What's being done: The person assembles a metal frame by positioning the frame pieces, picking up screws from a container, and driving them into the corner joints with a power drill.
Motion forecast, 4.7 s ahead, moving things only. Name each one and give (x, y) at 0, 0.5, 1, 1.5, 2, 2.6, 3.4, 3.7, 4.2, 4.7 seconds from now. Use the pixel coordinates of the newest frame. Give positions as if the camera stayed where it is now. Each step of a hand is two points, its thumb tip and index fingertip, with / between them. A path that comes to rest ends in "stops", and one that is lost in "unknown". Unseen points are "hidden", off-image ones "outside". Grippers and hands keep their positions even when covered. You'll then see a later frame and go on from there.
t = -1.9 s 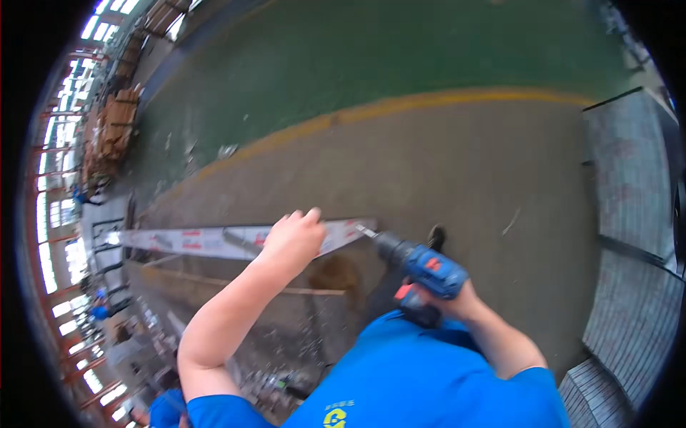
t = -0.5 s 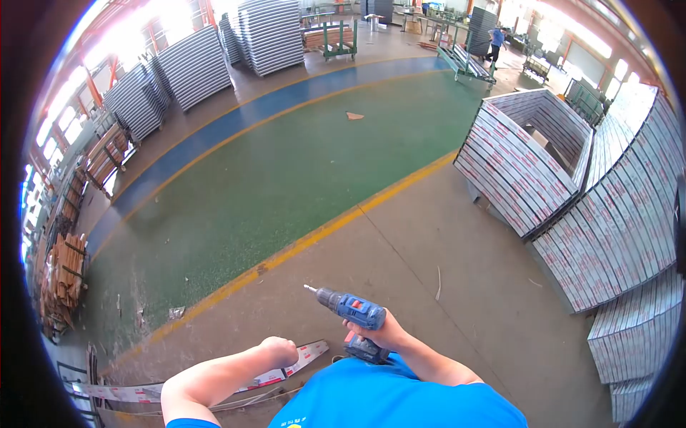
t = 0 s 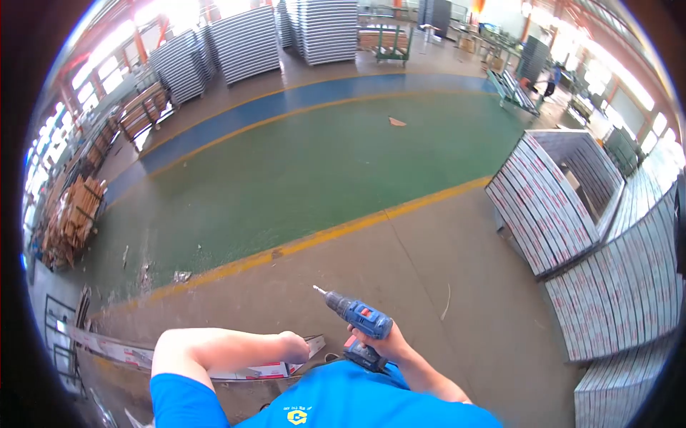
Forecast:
blue cordless drill: (364, 320) (366, 313) (363, 308) (365, 306) (339, 298) (308, 307) (329, 319) (321, 348) (322, 354) (343, 329)
large rectangular metal frame: (145, 358) (213, 380) (228, 389) (191, 378) (191, 378) (191, 378) (191, 378) (191, 378) (191, 378) (191, 372)
small silver screw: hidden hidden hidden hidden hidden hidden hidden hidden (258, 358) (269, 334)
left hand: (294, 359)/(293, 356) (283, 370)/(286, 367) (296, 378)/(294, 375) (296, 357)/(294, 354) outside outside outside (233, 375)/(237, 370) (248, 356)/(257, 356) (281, 384)/(255, 349)
right hand: (353, 332)/(352, 327) (355, 327)/(353, 320) (354, 322)/(351, 314) (356, 322)/(355, 312) (340, 314)/(336, 300) (316, 323)/(308, 310) (332, 337)/(328, 324) (328, 354)/(304, 338) (333, 360)/(300, 341) (345, 345)/(327, 322)

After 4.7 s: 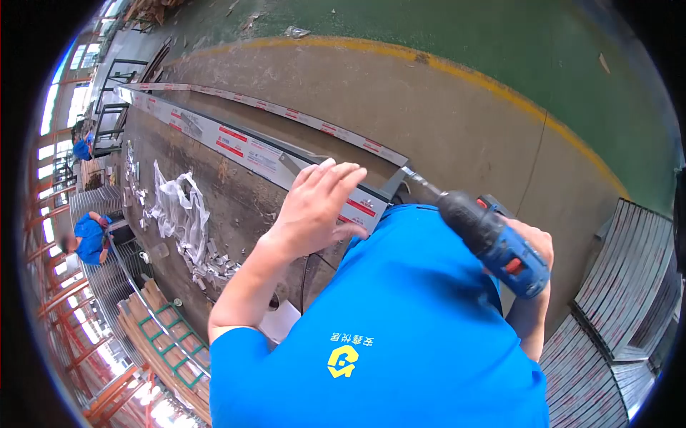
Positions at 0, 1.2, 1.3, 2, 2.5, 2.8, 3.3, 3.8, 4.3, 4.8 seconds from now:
blue cordless drill: (499, 246) (446, 266) (446, 264) (447, 257) (446, 255) (449, 250) stops
large rectangular metal frame: (247, 150) (340, 197) (338, 199) (335, 207) (336, 208) (340, 215) (338, 221) (340, 224) stops
small silver screw: (401, 167) (399, 226) (398, 225) (395, 221) (391, 220) (393, 218) (388, 220) stops
left hand: (365, 232)/(363, 170) (380, 217)/(409, 182) (383, 217)/(411, 181) (384, 214)/(411, 182) (376, 223)/(406, 181) (385, 215)/(406, 177) stops
right hand: (483, 262)/(491, 220) (442, 264)/(440, 251) (441, 263)/(440, 250) (443, 264)/(441, 243) (444, 264)/(435, 237) (446, 252)/(437, 233) stops

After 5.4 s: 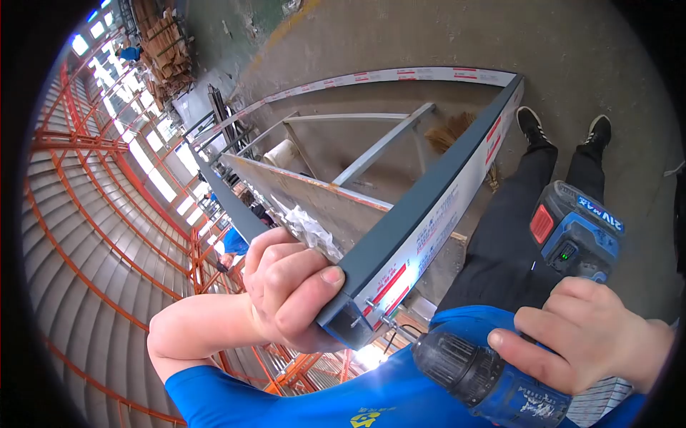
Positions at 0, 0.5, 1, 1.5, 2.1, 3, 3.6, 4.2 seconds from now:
blue cordless drill: (512, 383) (515, 380) (537, 367) (528, 367) (525, 362) (530, 375) (528, 376) hidden
large rectangular metal frame: (413, 241) (412, 237) (414, 240) (414, 246) (412, 245) (414, 246) (412, 251) (179, 260)
small silver screw: (385, 319) (384, 314) (404, 300) hidden hidden hidden hidden hidden
left hand: (385, 299)/(335, 275) (378, 294)/(336, 270) (381, 301)/(337, 274) (386, 309)/(342, 281) (377, 300)/(341, 278) (382, 298)/(341, 280) (380, 305)/(338, 280) (319, 278)/(291, 264)
right hand: (524, 348)/(492, 340) (527, 350)/(501, 336) (531, 347)/(524, 319) (517, 345)/(509, 319) (513, 343)/(504, 318) (520, 350)/(506, 323) (520, 351)/(505, 324) unknown

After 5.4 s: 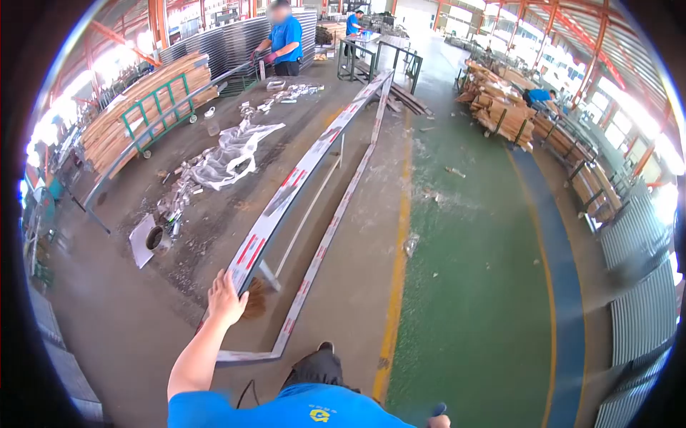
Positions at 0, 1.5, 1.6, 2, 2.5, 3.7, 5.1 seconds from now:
blue cordless drill: (439, 411) (442, 166) (440, 162) (433, 140) (426, 122) (414, 93) (403, 65)
large rectangular metal frame: (300, 177) (351, 123) (351, 121) (358, 102) (369, 88) (381, 79) (381, 79)
left hand: (245, 295)/(227, 270) (360, 110)/(348, 102) (360, 109)/(349, 100) (362, 83)/(354, 80) (364, 83)/(358, 86) (318, 98)/(317, 99) (359, 62)/(361, 63)
right hand: (426, 423)/(427, 423) (441, 172)/(442, 172) (439, 167)/(439, 168) (425, 149)/(426, 151) (425, 125)/(426, 126) (417, 95)/(416, 95) (401, 66)/(401, 68)

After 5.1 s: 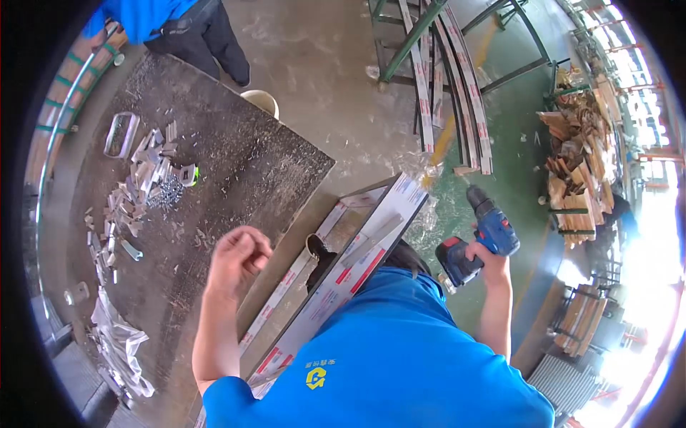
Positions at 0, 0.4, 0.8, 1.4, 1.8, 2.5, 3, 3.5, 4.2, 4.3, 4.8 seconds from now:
blue cordless drill: (491, 229) (507, 228) (517, 204) (506, 205) (501, 160) (469, 166) (457, 168) (451, 171) stops
large rectangular metal frame: (316, 310) (316, 310) (316, 310) (316, 310) (344, 311) (384, 257) (389, 259) (389, 255) (387, 270) (387, 272) (386, 281)
small silver screw: hidden hidden (473, 214) (448, 209) (447, 170) (430, 191) (418, 200) (414, 219) (415, 206) (420, 208) (424, 201)
left hand: (250, 234)/(258, 241) (421, 221)/(412, 229) (470, 206)/(465, 210) (446, 201)/(443, 211) (438, 221)/(402, 188) (425, 223)/(404, 187) (427, 219)/(405, 189) (428, 221)/(405, 191) (431, 217)/(406, 188) stops
right hand: (473, 246)/(475, 225) (511, 242)/(495, 224) (526, 211)/(505, 199) (515, 216)/(491, 196) (506, 161)/(485, 152) (482, 168)/(457, 165) (463, 170)/(446, 171) (457, 167)/(444, 172) (456, 178)/(441, 178) (458, 178)/(442, 179) (452, 170)/(445, 177)

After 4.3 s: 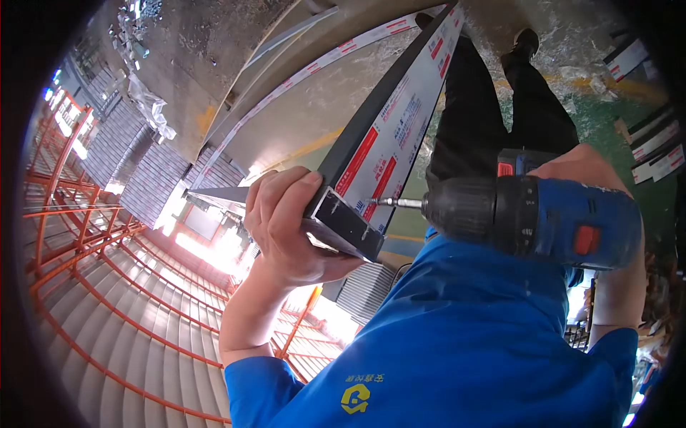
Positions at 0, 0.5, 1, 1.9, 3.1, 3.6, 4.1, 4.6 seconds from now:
blue cordless drill: (543, 217) (539, 221) (540, 226) (539, 231) (537, 240) stops
large rectangular metal frame: (368, 160) (358, 166) (357, 171) (355, 175) (364, 190) (367, 189) (375, 185) (375, 183)
small silver screw: (374, 200) (381, 207) (384, 208) (383, 209) (384, 224) stops
left hand: (378, 234)/(314, 179) (374, 236)/(312, 174) (373, 233)/(314, 171) (374, 245)/(307, 173) (365, 250)/(306, 178) (366, 244)/(305, 174) (377, 221)/(306, 169) (374, 211)/(302, 168)
right hand: (532, 238)/(513, 193) (540, 222)/(521, 201) (542, 240)/(528, 214) (544, 253)/(531, 215) (536, 250)/(523, 200) (528, 227)/(523, 195) (532, 213)/(526, 191) (532, 210)/(524, 188)

